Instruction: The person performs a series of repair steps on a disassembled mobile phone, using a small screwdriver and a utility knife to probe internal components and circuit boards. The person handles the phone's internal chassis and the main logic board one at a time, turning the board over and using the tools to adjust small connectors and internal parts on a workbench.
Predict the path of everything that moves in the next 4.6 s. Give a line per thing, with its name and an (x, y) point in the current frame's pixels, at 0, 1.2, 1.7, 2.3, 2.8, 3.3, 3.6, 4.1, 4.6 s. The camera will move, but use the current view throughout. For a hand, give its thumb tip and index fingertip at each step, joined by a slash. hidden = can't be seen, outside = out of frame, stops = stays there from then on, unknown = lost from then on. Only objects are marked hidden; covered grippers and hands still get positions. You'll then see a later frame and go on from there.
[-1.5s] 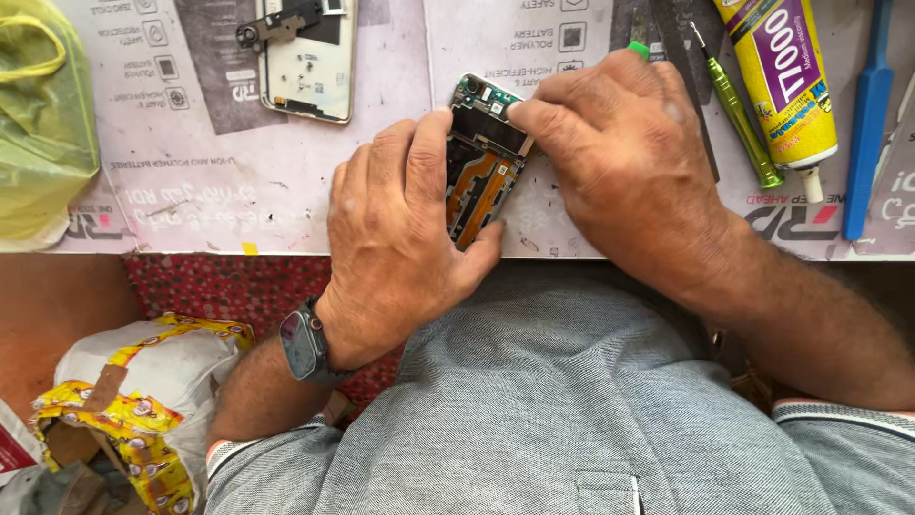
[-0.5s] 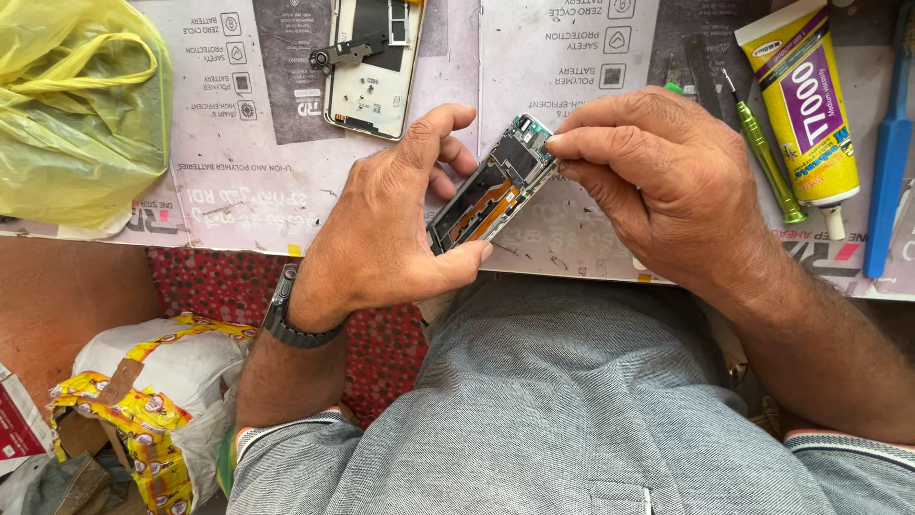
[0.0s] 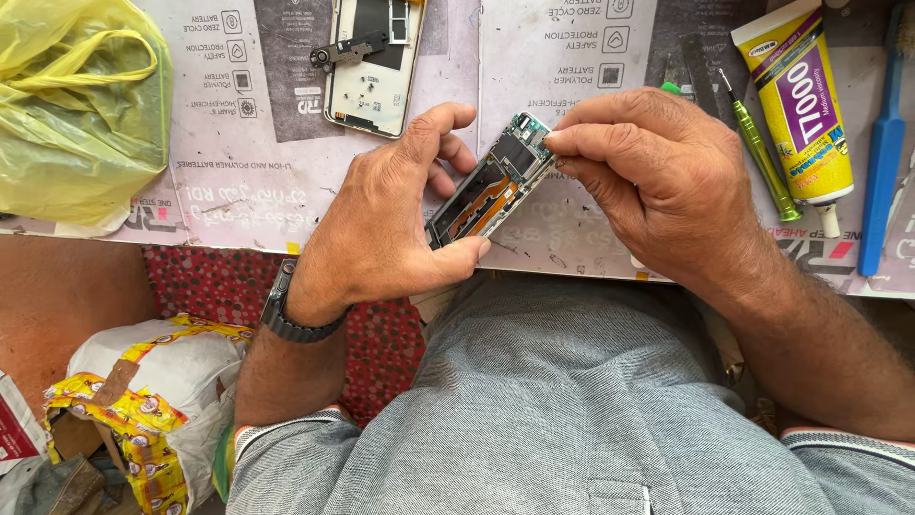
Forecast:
green and black logic board: (520, 150) (519, 138) (516, 138) (517, 135) stops
left hand: (474, 249)/(468, 110) (503, 233)/(469, 136) (503, 233)/(470, 137) (504, 232)/(472, 142) (503, 233)/(470, 145) (508, 228)/(469, 149) (510, 229)/(468, 151) (511, 230)/(470, 157) (507, 221)/(468, 156)
right hand: (553, 163)/(561, 137) (562, 167)/(554, 131) (552, 171)/(539, 121) (554, 136)/(554, 112) (556, 135)/(559, 118) (554, 121)/(555, 103) (556, 118)/(556, 100) (556, 117)/(557, 99) (554, 131)/(566, 112)

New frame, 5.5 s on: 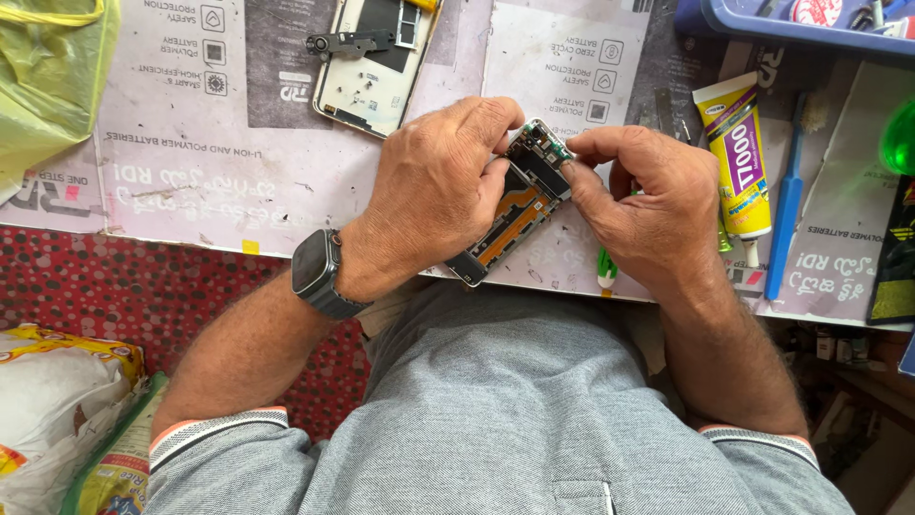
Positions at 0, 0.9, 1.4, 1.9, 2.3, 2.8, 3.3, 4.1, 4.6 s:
phone chassis with orange flex cables: (508, 209) (522, 198) (511, 201) (507, 202) (509, 201) (508, 201) (507, 201) (517, 199) (520, 200)
green and black logic board: (539, 160) (553, 160) (550, 173) (547, 172) (548, 174) (549, 174) (548, 173) (554, 171) (568, 174)
green utility knife: (608, 262) (608, 262) (608, 262) (608, 262) (608, 262) (608, 262) (608, 262) (608, 262) (621, 210)
left hand: (499, 155)/(516, 123) (518, 242)/(510, 146) (504, 239)/(511, 150) (505, 242)/(506, 158) (506, 243)/(507, 159) (505, 240)/(502, 163) (504, 240)/(501, 164) (505, 239)/(501, 153) (508, 238)/(503, 138)
right hand: (566, 167)/(576, 145) (598, 213)/(627, 156) (608, 217)/(631, 161) (585, 207)/(582, 179) (583, 206)/(581, 179) (582, 203)/(582, 180) (581, 204)/(581, 179) (596, 222)/(619, 161) (600, 227)/(623, 176)

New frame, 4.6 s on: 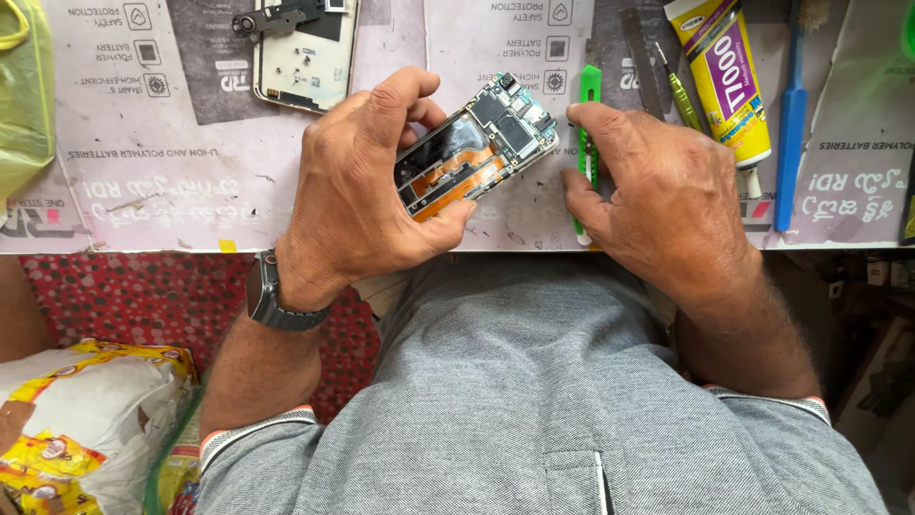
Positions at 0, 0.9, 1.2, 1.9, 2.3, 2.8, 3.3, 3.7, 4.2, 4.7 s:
green and black logic board: (512, 119) (515, 123) (504, 127) (509, 142) (505, 136) (497, 135) (495, 123) stops
green utility knife: (588, 152) (589, 150) (610, 149) (506, 65) (493, 45) (635, 119) (626, 152) (599, 164) (587, 163) (581, 172)
left hand: (463, 198)/(428, 87) (464, 203)/(443, 94) (467, 199)/(451, 113) (457, 207)/(453, 134) (456, 206)/(451, 134) (448, 209)/(455, 131) (444, 201)/(456, 109) stops
right hand: (566, 174)/(580, 113) (577, 177)/(580, 110) (611, 162)/(594, 132) (552, 132)/(565, 125) (538, 40)/(495, 15) (577, 105)/(577, 74) (586, 146)/(600, 120) (563, 156)/(579, 124) (548, 154)/(566, 125) (545, 157)/(559, 130)

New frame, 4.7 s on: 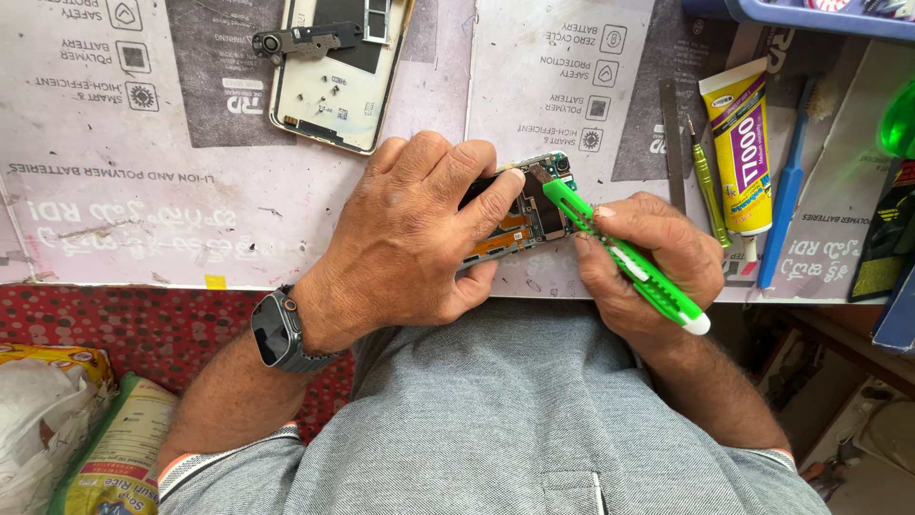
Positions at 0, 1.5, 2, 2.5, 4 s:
green and black logic board: (546, 200) (545, 201) (545, 198) (545, 200) (593, 199)
green utility knife: (623, 255) (624, 259) (641, 273) (600, 239) (688, 231)
left hand: (481, 263)/(514, 174) (480, 261)/(513, 174) (483, 264)/(491, 189) (486, 264)/(487, 202) (498, 258)/(498, 195)
right hand: (583, 229)/(608, 212) (585, 232)/(613, 216) (604, 237)/(636, 224) (533, 235)/(581, 211) (620, 199)/(667, 201)

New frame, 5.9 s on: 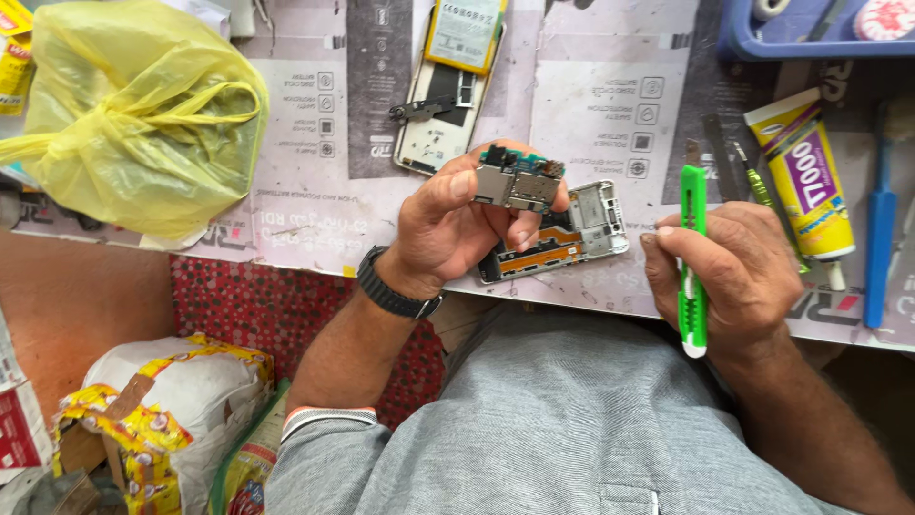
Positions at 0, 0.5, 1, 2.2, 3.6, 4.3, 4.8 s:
green and black logic board: (516, 179) (513, 194) (515, 199) (543, 152) (583, 120) (622, 157) (625, 155)
green utility knife: (692, 255) (689, 249) (676, 248) (660, 221) (714, 210) (736, 253) (736, 253)
left hand: (463, 174)/(531, 169) (462, 207)/(527, 178) (468, 217)/(526, 182) (495, 159)/(550, 145) (551, 106)/(577, 100) (589, 166)/(612, 147) (578, 173)/(615, 153)
right hand: (643, 234)/(669, 232) (642, 236)/(668, 235) (635, 232)/(660, 233) (648, 227)/(640, 211) (663, 251)/(655, 222) (655, 184)/(698, 128) (672, 176)/(692, 136)

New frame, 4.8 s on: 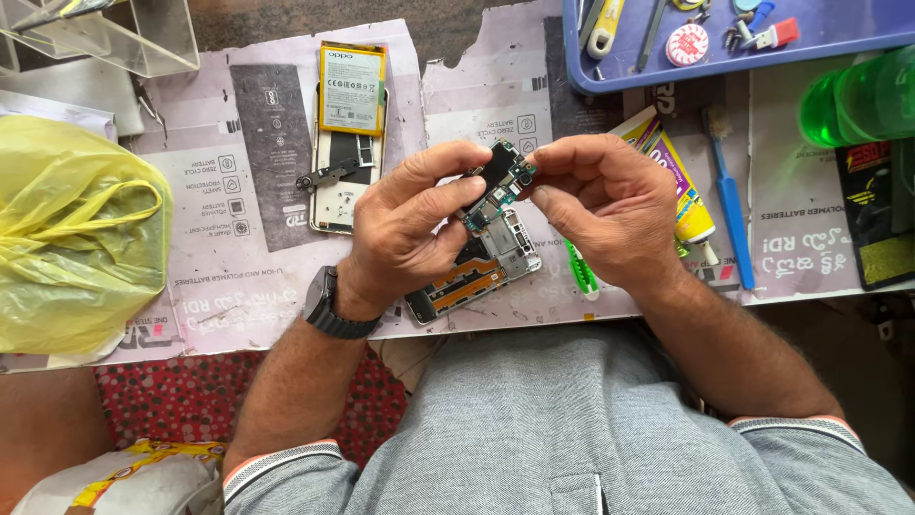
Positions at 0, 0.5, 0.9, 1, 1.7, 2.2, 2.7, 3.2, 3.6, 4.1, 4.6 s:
green and black logic board: (495, 182) (491, 182) (488, 190) (487, 194) (484, 180) (489, 183) (489, 186) (491, 187) (470, 203) (451, 166) (463, 181)
green utility knife: (575, 255) (575, 255) (575, 255) (575, 255) (575, 255) (575, 255) (575, 255) (575, 255) (575, 255) (575, 255) (508, 219)
left hand: (461, 204)/(480, 182) (460, 204)/(476, 183) (474, 205)/(475, 186) (484, 208)/(476, 187) (466, 191)/(470, 173) (473, 198)/(479, 183) (478, 197)/(482, 182) (483, 203)/(484, 180) (469, 175)/(488, 159) (457, 170)/(457, 113) (471, 173)/(477, 142)
right hand: (540, 192)/(544, 157) (523, 185)/(531, 157) (510, 194)/(521, 170) (508, 196)/(519, 169) (512, 201)/(513, 174) (518, 208)/(513, 183) (524, 202)/(519, 186) (517, 201)/(521, 180) (499, 200)/(497, 188) (557, 229)/(571, 191) (569, 240)/(541, 191)

